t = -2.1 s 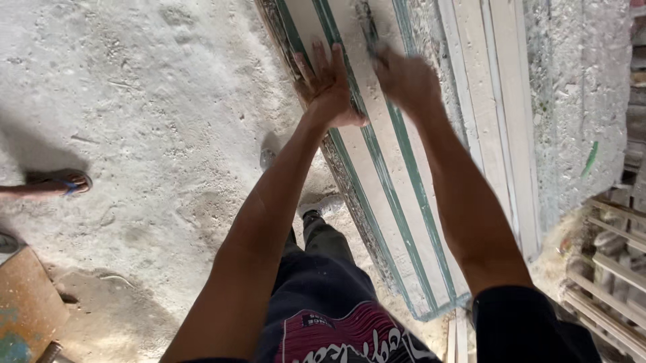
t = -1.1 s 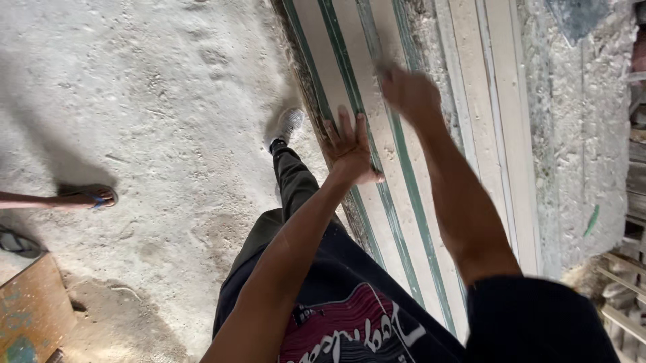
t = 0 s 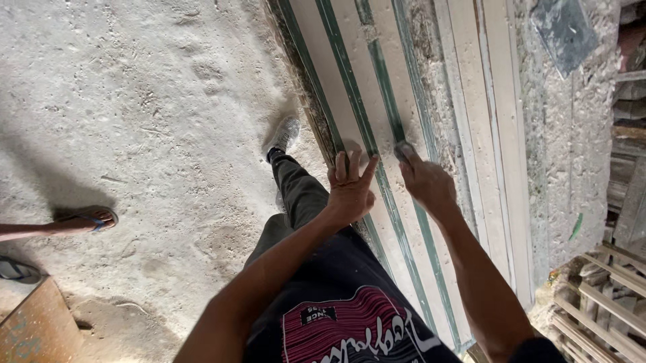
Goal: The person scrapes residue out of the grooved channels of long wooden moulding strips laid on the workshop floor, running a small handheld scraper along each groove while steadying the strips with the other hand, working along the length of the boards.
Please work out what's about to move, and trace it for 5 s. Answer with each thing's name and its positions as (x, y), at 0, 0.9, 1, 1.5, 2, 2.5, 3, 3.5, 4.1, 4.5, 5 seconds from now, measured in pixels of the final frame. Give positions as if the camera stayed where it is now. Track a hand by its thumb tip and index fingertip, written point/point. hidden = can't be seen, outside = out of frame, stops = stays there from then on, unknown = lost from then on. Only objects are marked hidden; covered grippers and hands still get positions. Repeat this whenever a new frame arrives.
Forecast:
small red-handled metal scraper: (405, 152) (374, 50) outside (366, 22) outside (425, 226) (417, 291) (413, 269) (410, 261) (374, 149) (386, 162)
left hand: (371, 193)/(372, 157) (358, 87)/(318, 10) (357, 87)/(318, 12) (355, 94)/(319, 26) (355, 92)/(318, 20) (350, 92)/(322, 27) (359, 183)/(348, 136) (346, 170)/(340, 129) (359, 186)/(347, 150) (357, 183)/(347, 144) (348, 125)/(326, 67)
right hand: (397, 152)/(399, 132) (377, 56)/(375, 48) outside (360, 18)/(364, 20) (362, 3)/(362, 1) (419, 225)/(422, 219) (409, 294)/(417, 283) (409, 280)/(413, 266) (404, 266)/(408, 247) (375, 166)/(379, 156) (381, 169)/(388, 152)

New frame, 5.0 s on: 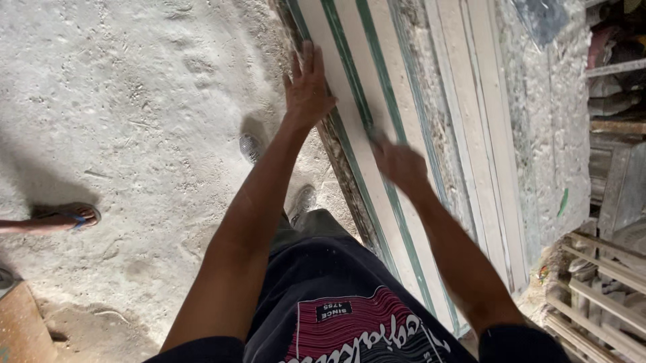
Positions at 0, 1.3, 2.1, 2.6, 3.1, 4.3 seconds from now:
small red-handled metal scraper: (376, 138) (333, 10) outside outside outside outside
left hand: (339, 101)/(317, 41) (299, 41)/(290, 44) outside outside outside outside
right hand: (372, 144)/(378, 129) (322, 10)/outside outside outside outside outside

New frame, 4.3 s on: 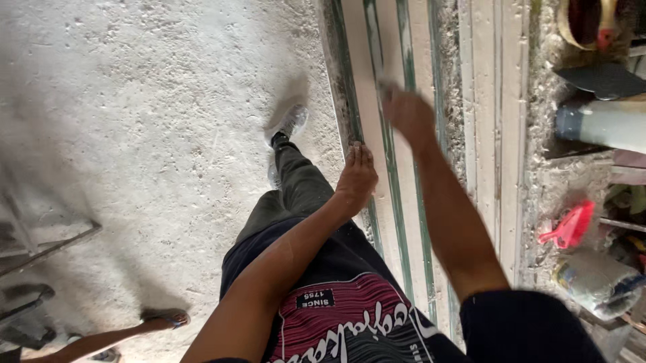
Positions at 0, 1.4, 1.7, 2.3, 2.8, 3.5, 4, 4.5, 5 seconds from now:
small red-handled metal scraper: (389, 91) (381, 35) (387, 118) (381, 93) (376, 108) outside (355, 39) (355, 17) (349, 33)
left hand: (368, 182)/(367, 150) (358, 188)/(368, 164) (366, 164)/(367, 150) (351, 94)/(353, 77) (342, 30)/outside (333, 28)/outside (326, 35)/(326, 6) (327, 35)/outside (321, 17)/(324, 10)
right hand: (383, 95)/(383, 85) (375, 53)/(381, 38) (380, 119)/(388, 99) (375, 87)/(383, 72) (368, 108)/(377, 91) (350, 18)/(361, 5) (347, 33)/(359, 25) (347, 36)/(358, 21) (338, 36)/(353, 27)

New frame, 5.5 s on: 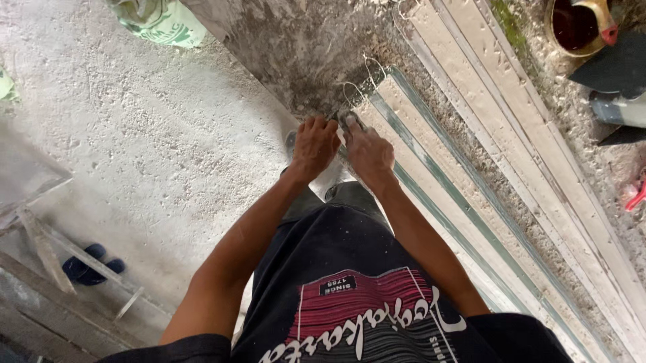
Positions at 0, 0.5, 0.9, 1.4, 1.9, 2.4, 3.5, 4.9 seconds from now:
small red-handled metal scraper: (350, 123) (440, 189) (385, 116) (404, 124) (385, 105) (369, 95) (380, 105) (459, 309)
left hand: (335, 136)/(333, 129) (368, 156)/(369, 121) (378, 138)/(358, 89) (374, 151)/(355, 88) (373, 152)/(350, 83) (373, 154)/(348, 84) (373, 157)/(346, 92) (356, 156)/(324, 92)
right hand: (350, 141)/(354, 122) (436, 201)/(442, 187) (392, 134)/(394, 120) (409, 137)/(416, 134) (391, 125)/(391, 103) (376, 117)/(376, 101) (378, 122)/(382, 103) (453, 304)/(452, 300)

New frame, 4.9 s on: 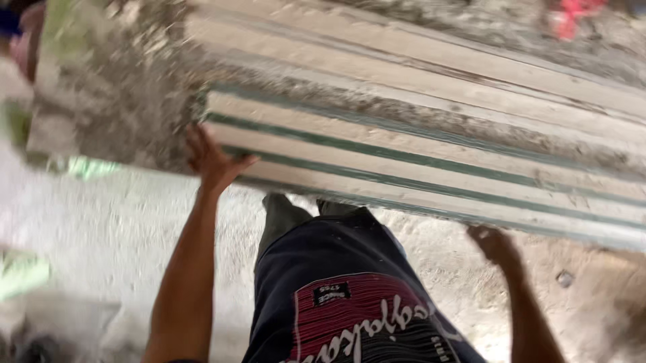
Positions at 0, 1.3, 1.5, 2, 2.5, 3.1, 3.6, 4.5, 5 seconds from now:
small red-handled metal scraper: (476, 232) (374, 339) (360, 354) (466, 331) (576, 299) outside outside outside outside
left hand: (257, 158)/(196, 126) (333, 174)/(332, 169) (366, 183)/(356, 182) (508, 229)/(504, 219) (588, 223)/(596, 206) outside outside outside outside
right hand: (466, 231)/(467, 228) (367, 320)/(364, 331) (364, 337)/(358, 349) (460, 327)/(461, 324) (576, 301)/(575, 303) outside outside outside outside

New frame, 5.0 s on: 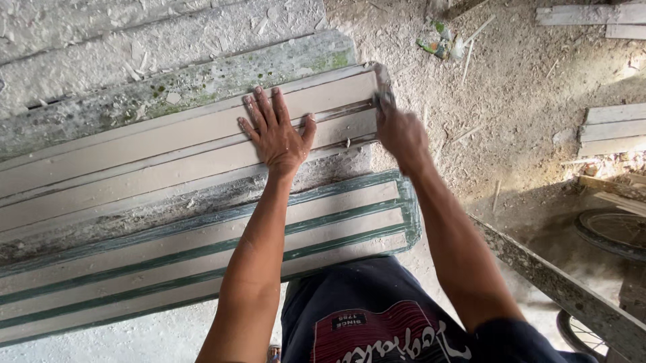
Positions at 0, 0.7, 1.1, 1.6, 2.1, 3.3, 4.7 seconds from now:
small red-handled metal scraper: (385, 104) (395, 141) (395, 144) (420, 178) (392, 84) (361, 110) (330, 110)
left hand: (309, 118)/(273, 90) (308, 119)/(271, 92) (307, 119)/(270, 92) (306, 121)/(269, 93) (303, 120)/(266, 92) (205, 197)/(170, 209) (202, 185)/(159, 201)
right hand: (381, 109)/(381, 98) (392, 140)/(393, 127) (391, 142)/(391, 132) (413, 166)/(406, 158) (392, 86)/(382, 81) (377, 118)/(356, 110) (334, 122)/(320, 104)

